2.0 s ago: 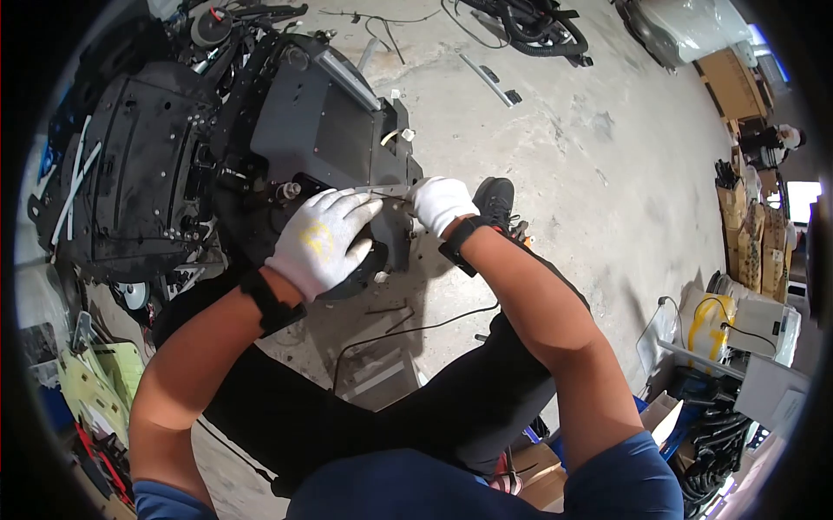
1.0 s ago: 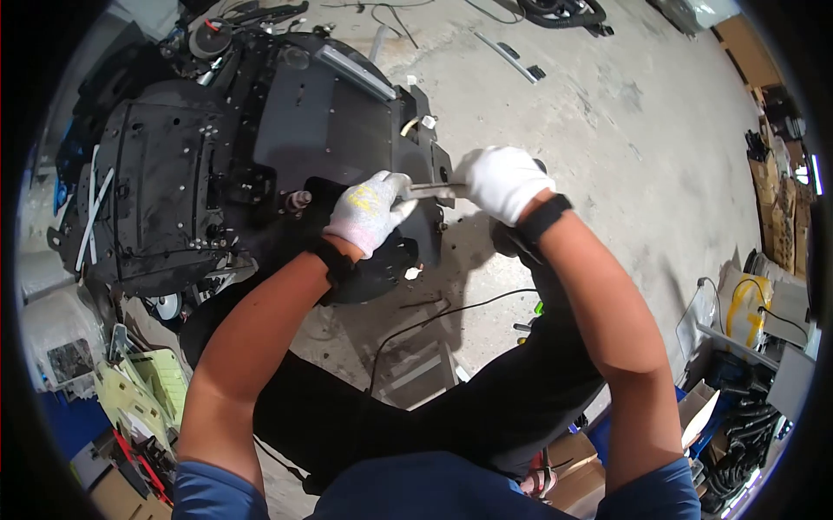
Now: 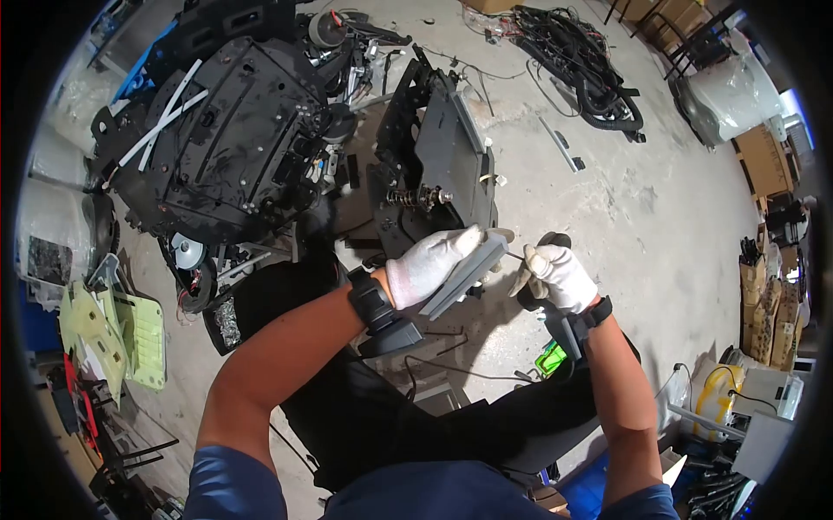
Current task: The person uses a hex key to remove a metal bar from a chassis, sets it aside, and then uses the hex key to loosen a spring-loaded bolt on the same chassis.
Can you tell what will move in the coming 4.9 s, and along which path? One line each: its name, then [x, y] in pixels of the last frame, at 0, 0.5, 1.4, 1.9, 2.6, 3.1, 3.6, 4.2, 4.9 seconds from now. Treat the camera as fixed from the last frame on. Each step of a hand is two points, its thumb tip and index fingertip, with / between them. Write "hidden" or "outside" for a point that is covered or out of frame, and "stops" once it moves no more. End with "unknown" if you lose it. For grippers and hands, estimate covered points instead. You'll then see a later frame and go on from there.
gray metal bar: [465, 276] [460, 282] [429, 288] [455, 276] [458, 260] [448, 245] [446, 250] [436, 251] [433, 252]
long copper-colored hex key: [517, 256] [505, 248] [503, 242] [494, 238] [494, 230] [485, 217] [485, 221] [469, 229] [486, 225]
left hand: [476, 226]/[500, 249] [462, 218]/[495, 240] [431, 205]/[476, 220] [462, 218]/[477, 203] [455, 201]/[477, 192] [440, 173]/[465, 176] [443, 182]/[465, 172] [423, 178]/[450, 180] [440, 188]/[460, 191]
right hand: [528, 251]/[523, 278] [524, 247]/[521, 273] [529, 245]/[522, 272] [518, 249]/[511, 283] [516, 241]/[513, 284] [505, 237]/[510, 249] [506, 235]/[502, 272] [496, 255]/[502, 247] [512, 243]/[511, 276]

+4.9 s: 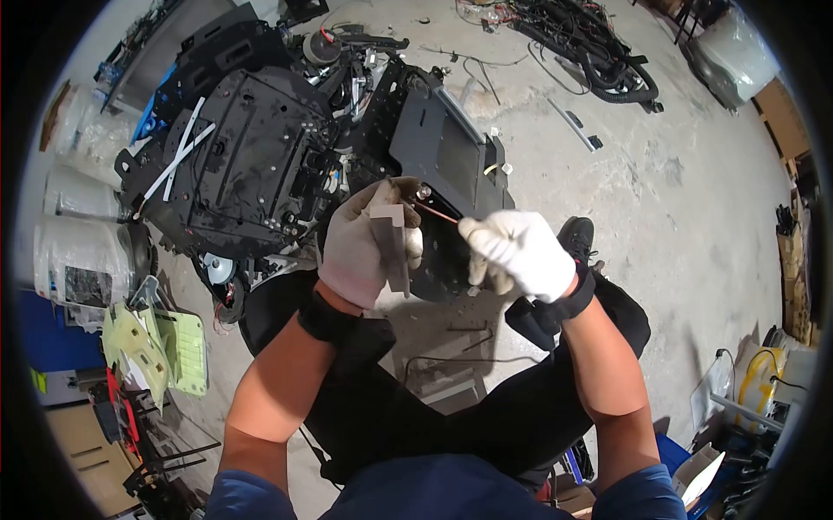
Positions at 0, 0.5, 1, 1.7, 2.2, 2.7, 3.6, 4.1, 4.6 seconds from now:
gray metal bar: [392, 247] [394, 254] [389, 258] [516, 208] [510, 210] [284, 197] [243, 309] [254, 282] [253, 269]
long copper-colored hex key: [440, 214] [442, 215] [473, 180] [462, 161] [455, 150] hidden hidden [320, 161] [467, 112]
left hand: [388, 185]/[414, 184] [374, 183]/[407, 179] [357, 194]/[391, 185] [209, 267]/[218, 269] [255, 333]/[253, 331] [192, 283]/[200, 262] [251, 309]/[260, 300] [275, 294]/[275, 295] [242, 283]/[246, 279]
right hand: [467, 229]/[477, 264] [464, 239]/[469, 244] [477, 220]/[462, 238] [512, 209]/[495, 226] [499, 212]/[481, 232] [283, 176]/[291, 204] [211, 230]/[234, 259] [335, 197]/[335, 207] [474, 150]/[462, 153]

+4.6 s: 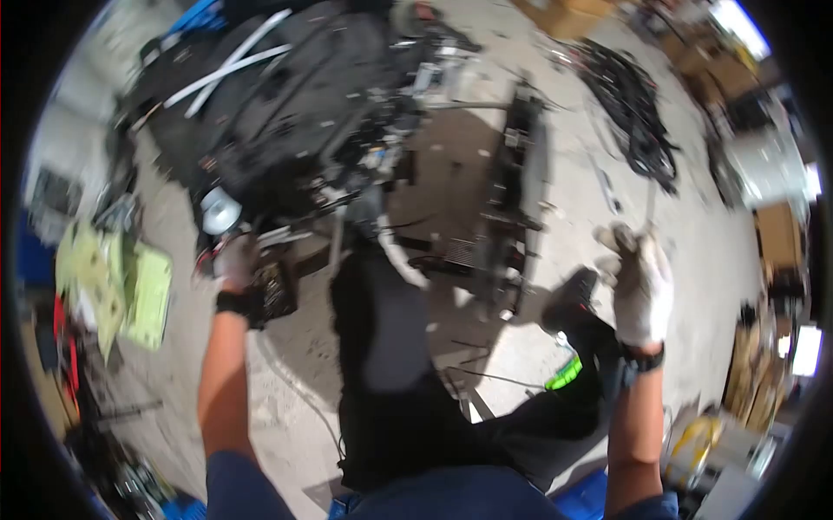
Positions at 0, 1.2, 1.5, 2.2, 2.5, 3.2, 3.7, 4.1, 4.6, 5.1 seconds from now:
long copper-colored hex key: [651, 205] [625, 247] [618, 237] [587, 224] [595, 224] [570, 200] [529, 200] [522, 200] [529, 201] [542, 197]
left hand: [249, 242]/[254, 238] [487, 115]/[480, 105] [467, 119]/[465, 117] [493, 134]/[486, 125] [480, 135]/[477, 134] [467, 149]/[469, 153] [476, 137]/[469, 137] [474, 138]/[465, 137] [451, 115]/[454, 118] [418, 144]/[413, 133]
right hand: [648, 238]/[628, 228] [631, 268]/[612, 271] [628, 256]/[608, 262] [609, 231]/[595, 249] [614, 232]/[597, 250] [590, 210]/[573, 224] [553, 198]/[564, 219] [541, 196]/[552, 214] [554, 205]/[560, 204] [605, 171]/[586, 186]

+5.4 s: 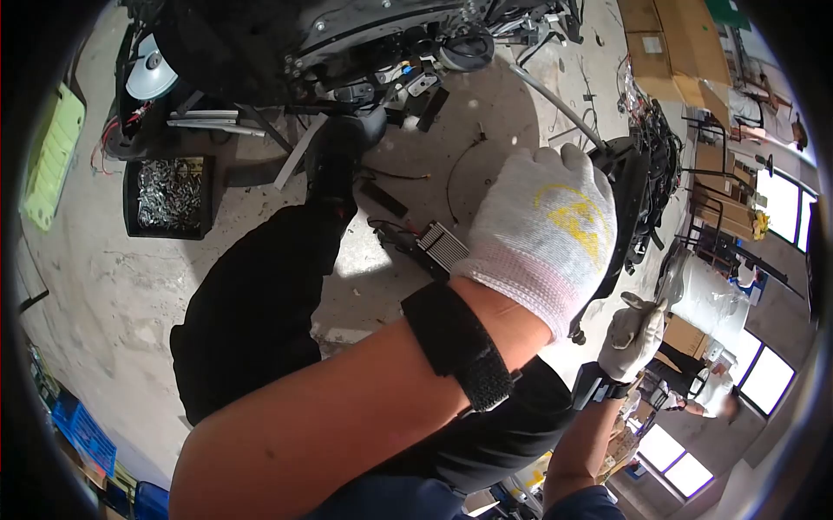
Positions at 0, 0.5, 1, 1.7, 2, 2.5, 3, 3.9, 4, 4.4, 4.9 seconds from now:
long copper-colored hex key: [610, 312] [622, 317] [596, 317] [596, 298] [596, 294] [602, 282] [591, 289] [602, 296] [603, 296] [614, 305] [637, 312]
left hand: [579, 209]/[574, 188] [607, 216]/[614, 183] [611, 222]/[612, 194] [626, 232]/[617, 202] [626, 234]/[616, 203] [629, 238]/[609, 210] [627, 242]/[607, 219] [617, 249]/[601, 228] [620, 249]/[602, 228] [628, 238]/[603, 225] [631, 240]/[605, 214]
right hand: [664, 310]/[634, 302] [639, 329]/[614, 348] [605, 333]/[596, 354] [605, 311]/[598, 329] [606, 307]/[598, 321] [607, 305]/[595, 312] [606, 311]/[609, 308] [611, 317]/[606, 325] [612, 318]/[606, 324] [617, 327]/[609, 335] [633, 335]/[604, 343]

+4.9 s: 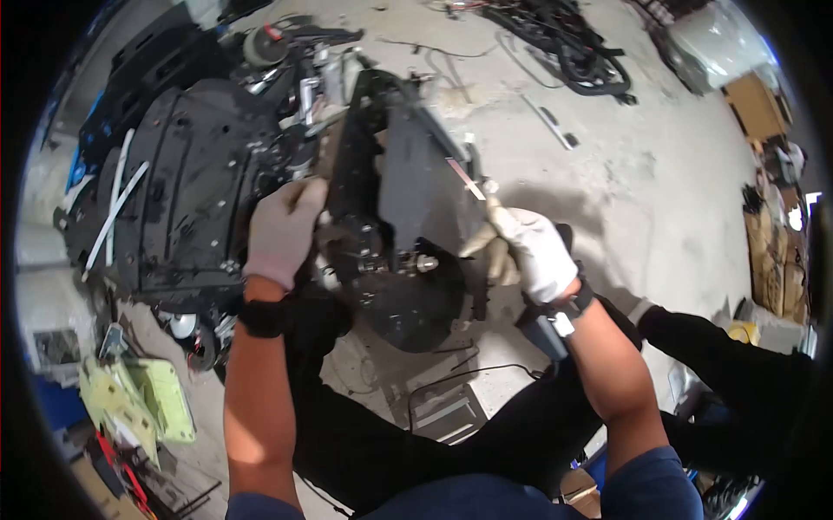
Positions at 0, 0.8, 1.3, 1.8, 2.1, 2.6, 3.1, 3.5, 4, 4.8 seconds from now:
long copper-colored hex key: [466, 178] [507, 152] [411, 225] [425, 192] [469, 191] [509, 199] [557, 222] [771, 398] [683, 339] hidden
left hand: [319, 184]/[318, 185] [314, 174]/[317, 179] [317, 178]/[321, 183] [319, 180]/[328, 188] [319, 178]/[323, 187] [318, 186]/[320, 184] [306, 204]/[320, 205] [277, 197]/[303, 195] [295, 286]/[316, 245] [252, 244]/[286, 208]
right hand: [497, 198]/[476, 241] [522, 178]/[493, 217] [444, 247]/[442, 249] [458, 207]/[465, 213] [502, 192]/[498, 216] [541, 200]/[527, 224] [598, 241]/[558, 259] [746, 417]/[738, 417] [679, 366]/[654, 366] [466, 352]/[472, 356]

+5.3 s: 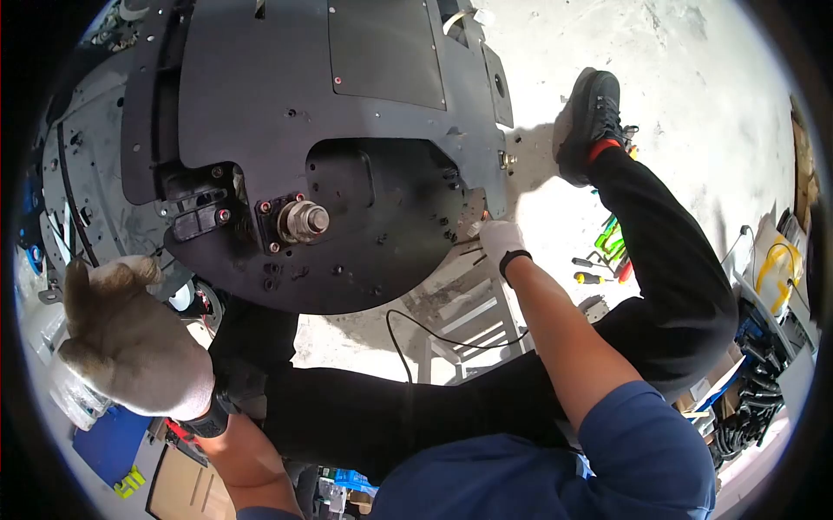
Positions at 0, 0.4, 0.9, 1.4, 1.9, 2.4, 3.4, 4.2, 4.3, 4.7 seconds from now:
dark hex key: [465, 242] [468, 240] [458, 285] [414, 296] [155, 344] [181, 309] [165, 323] [506, 336] [516, 269] [475, 246]
left hand: [67, 362]/[78, 254] [70, 364]/[86, 248] [68, 313]/[93, 226] [113, 227]/[132, 178] [115, 184]/[146, 137] [102, 188]/[138, 136] [107, 185]/[142, 133] [158, 174]/[144, 128] [171, 176]/[144, 133] [118, 204]/[126, 151]
right hand: [490, 236]/[491, 238] [487, 239]/[489, 240] [493, 286]/[498, 276] [451, 357]/[438, 335] [260, 253]/[294, 206] [239, 215]/[276, 198] [238, 255]/[258, 211] [548, 273]/[548, 284] [539, 223]/[538, 236] [492, 229]/[493, 233]

